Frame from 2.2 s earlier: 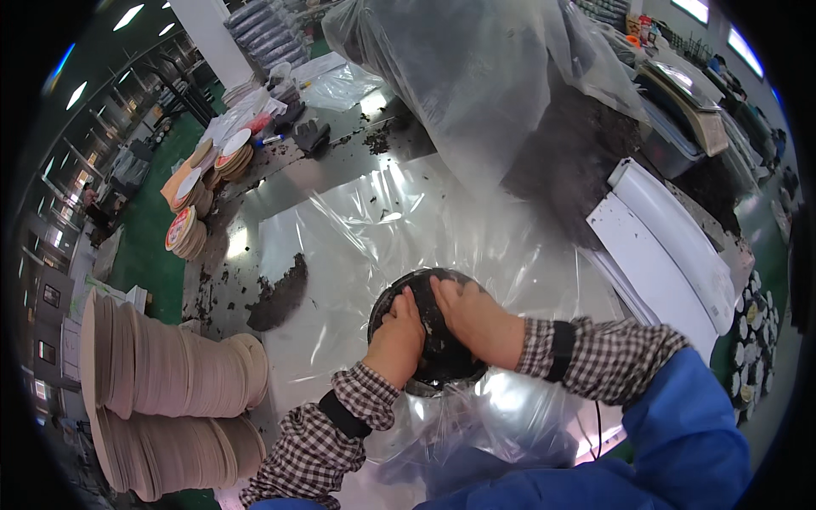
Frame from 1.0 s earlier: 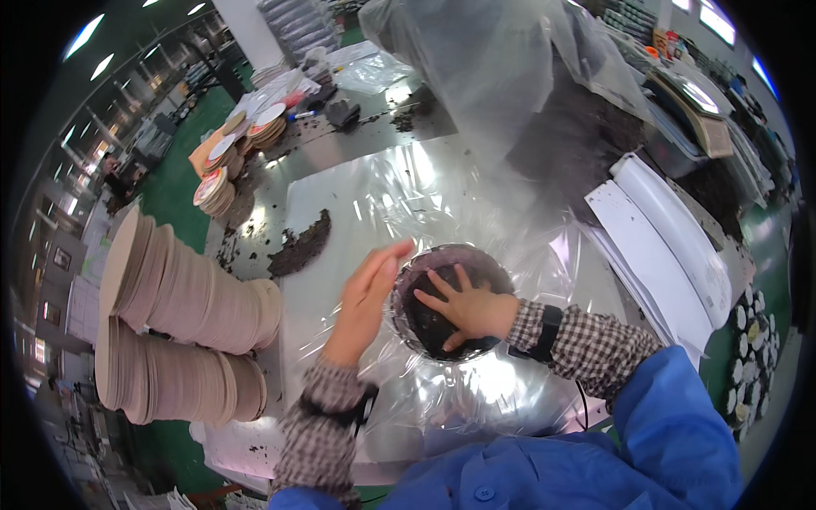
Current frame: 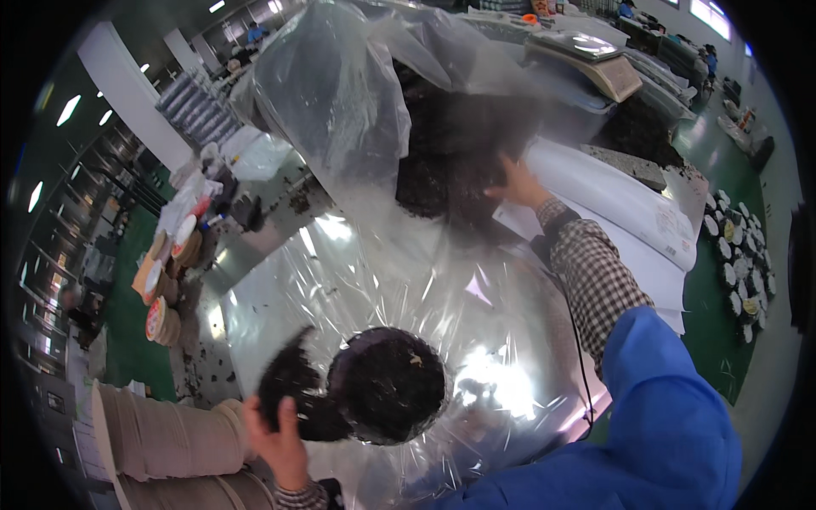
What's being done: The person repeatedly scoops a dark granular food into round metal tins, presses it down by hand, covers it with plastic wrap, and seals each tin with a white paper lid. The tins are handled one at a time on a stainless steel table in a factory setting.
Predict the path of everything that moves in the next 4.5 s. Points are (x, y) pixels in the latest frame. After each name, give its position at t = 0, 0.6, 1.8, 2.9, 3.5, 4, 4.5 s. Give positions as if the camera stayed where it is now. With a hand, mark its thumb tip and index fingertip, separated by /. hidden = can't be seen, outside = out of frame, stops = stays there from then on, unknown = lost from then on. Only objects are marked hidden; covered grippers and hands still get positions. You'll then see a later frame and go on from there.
clear plastic wrap sheet: (389, 372) (389, 372) (389, 372) (421, 363) (387, 376) (389, 371) (418, 374)
crescent-shaped dark seaweed piece: (292, 386) (288, 350) hidden hidden hidden hidden hidden
dark dried seaweed disc: (453, 187) (473, 165) (382, 383) (389, 373) (414, 387) stops
left hand: (284, 400)/(266, 389) (273, 356)/(253, 338) (409, 391)/(394, 378) (439, 393)/(423, 348) (357, 474)/(328, 440) (415, 400)/(416, 403) (410, 392)/(420, 380)
right hand: (492, 180)/(502, 165) (482, 128)/(482, 107) (406, 357)/(386, 320) (543, 321)/(546, 275) (419, 388)/(413, 372) (402, 407)/(391, 362) (434, 385)/(434, 304)

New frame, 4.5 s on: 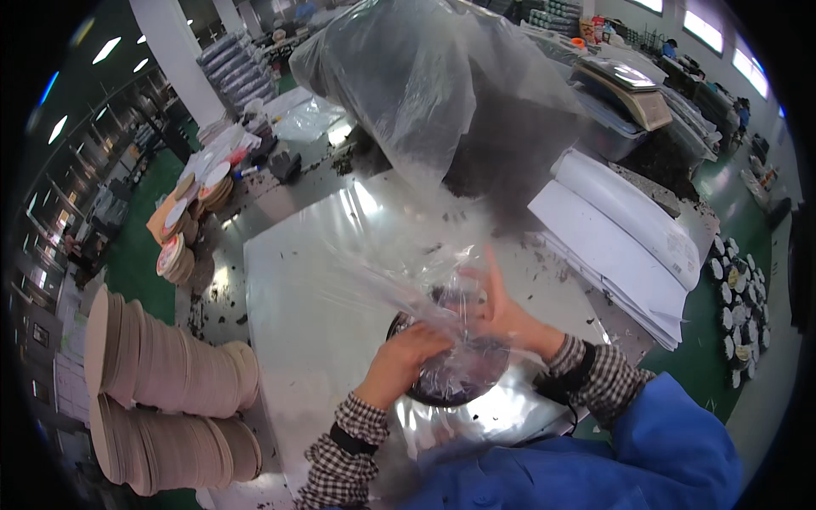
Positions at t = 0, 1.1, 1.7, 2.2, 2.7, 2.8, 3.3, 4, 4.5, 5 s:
round metal ring mold: (447, 349) (447, 349) (447, 349) (447, 349) (447, 349) (447, 349) (447, 349) (447, 349) (516, 310) (396, 295)
clear plastic wrap sheet: (444, 329) (447, 336) (443, 332) (449, 331) (451, 338) (451, 338) (460, 339) (763, 267) hidden hidden
clear plastic wrap sheet: hidden hidden hidden hidden hidden hidden hidden hidden (490, 373) (460, 310)
round white printed paper label: hidden hidden hidden (748, 194) (447, 334) (442, 336) (462, 343) (765, 265) hidden hidden
left hand: (432, 347)/(443, 337) (449, 356)/(440, 318) (433, 342)/(436, 300) (453, 341)/(432, 317) (419, 359)/(378, 319) (424, 351)/(375, 320) (410, 352)/(407, 334) (546, 403)/(543, 392) (538, 411)/(534, 405) (483, 335)/(489, 324)
right hand: (465, 332)/(469, 264) (661, 234)/(682, 213) (677, 285)/(673, 272) (741, 203)/(740, 190) (423, 366)/(403, 326) (420, 372)/(398, 333) (462, 284)/(456, 284) (624, 284)/(622, 240) (578, 361)/(587, 341) (567, 324)/(568, 307)

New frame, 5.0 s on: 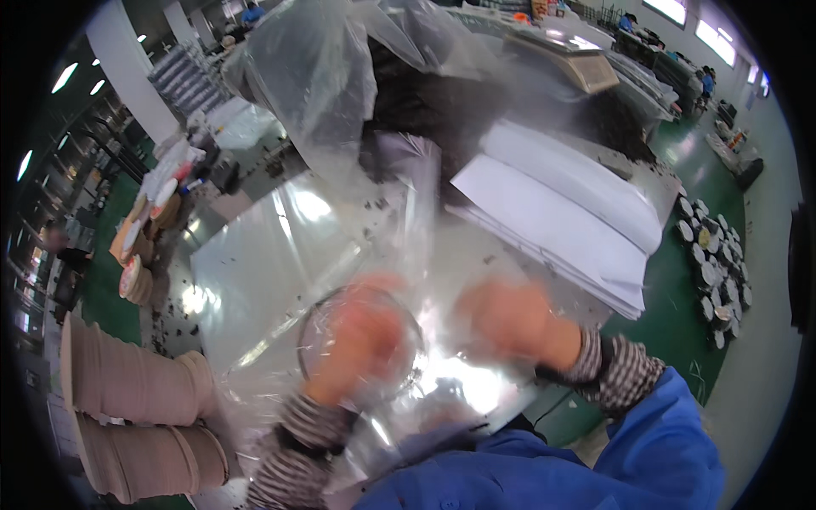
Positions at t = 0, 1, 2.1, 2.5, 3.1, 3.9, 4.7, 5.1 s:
clear plastic wrap sheet: (363, 300) (334, 298) stops
dark dried seaweed disc: hidden (391, 166) (325, 300) (322, 291) hidden hidden hidden hidden
dark dried seaweed disc: hidden hidden hidden hidden hidden (382, 146) (395, 161) (400, 158)
left hand: (386, 323)/(397, 310) (93, 347)/(64, 339) (333, 338)/(318, 283) (226, 301)/(203, 302) (212, 299)/(199, 298) (348, 338)/(340, 342) (309, 314)/(308, 310) (308, 313)/(304, 300)
right hand: (480, 303)/(476, 285) (462, 193)/(421, 163) (342, 296)/(336, 279) (440, 217)/(431, 214) (334, 312)/(314, 294) (401, 155)/(409, 155) (418, 172)/(405, 161) (452, 169)/(421, 152)

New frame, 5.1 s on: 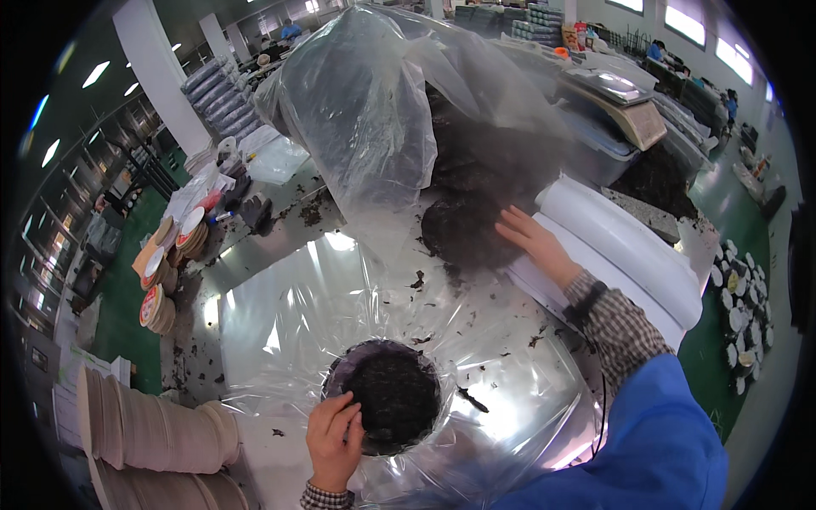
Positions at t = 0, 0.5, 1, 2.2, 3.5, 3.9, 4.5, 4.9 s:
clear plastic wrap sheet: (386, 386) (386, 386) (386, 386) (412, 405) (388, 390) (406, 405) (402, 393) (398, 389)
dark dried seaweed disc: (472, 229) (403, 385) (378, 389) (389, 381) (400, 400) stops
left hand: (361, 417)/(357, 404) (354, 400)/(322, 376) (381, 389)/(371, 379) (433, 406)/(418, 355) (371, 445)/(378, 424) (426, 431)/(411, 388) (421, 403)/(410, 367) (413, 404)/(398, 370)
right hand: (530, 247)/(499, 227) (485, 362)/(433, 336) (411, 384)/(401, 353) (471, 438)/(488, 346) (399, 432)/(388, 398) (426, 416)/(408, 379) (524, 346)/(526, 296) (597, 260)/(597, 256)

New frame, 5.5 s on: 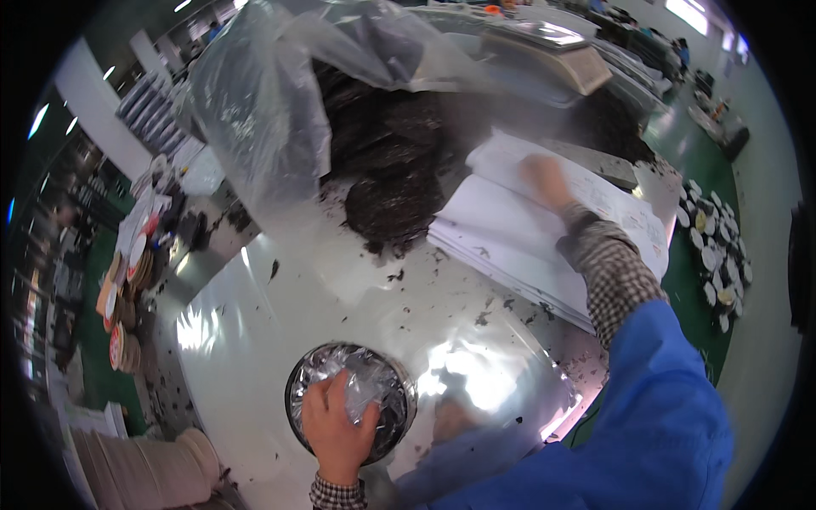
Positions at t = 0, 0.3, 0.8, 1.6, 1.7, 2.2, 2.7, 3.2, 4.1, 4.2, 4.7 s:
round metal ring mold: (351, 403) (351, 403) (351, 403) (379, 403) (371, 396) (365, 377) (421, 471) (322, 397) stops
clear plastic wrap sheet: (353, 393) (353, 390) (352, 398) (350, 480) (350, 486) (761, 285) hidden hidden hidden hidden hidden
clear plastic wrap sheet: hidden hidden hidden hidden hidden (378, 420) (355, 373) (343, 385) stops
round white printed paper label: hidden hidden (313, 434) outside outside (762, 284) hidden hidden hidden hidden hidden
tan cardboard disc: (81, 462) (81, 462) (81, 462) (81, 462) (81, 462) (81, 462) (81, 462) (81, 462) hidden (145, 395) hidden
dark dried seaweed disc: (390, 209) (390, 209) (390, 209) (390, 209) (390, 209) (390, 209) (390, 209) (391, 206) (364, 222) (321, 222) (332, 385)
large white paper sheets: (555, 217) (561, 223) (568, 240) stops
left hand: (371, 405)/(345, 375) (369, 391)/(334, 366) (315, 427)/(277, 385) (321, 417)/(336, 398) (313, 409)/(323, 392) (471, 438)/(472, 425) (298, 393)/(318, 389) (358, 443)/(296, 415) unknown
right hand: (536, 165)/(536, 162) (499, 256)/(459, 218) (343, 436)/(307, 409) (382, 398)/(353, 341) (435, 431)/(392, 337) (428, 397)/(409, 376) (483, 476)/(477, 461) (406, 224)/(415, 217) (415, 152)/(406, 118) (382, 162)/(369, 128) (379, 388)/(338, 347)

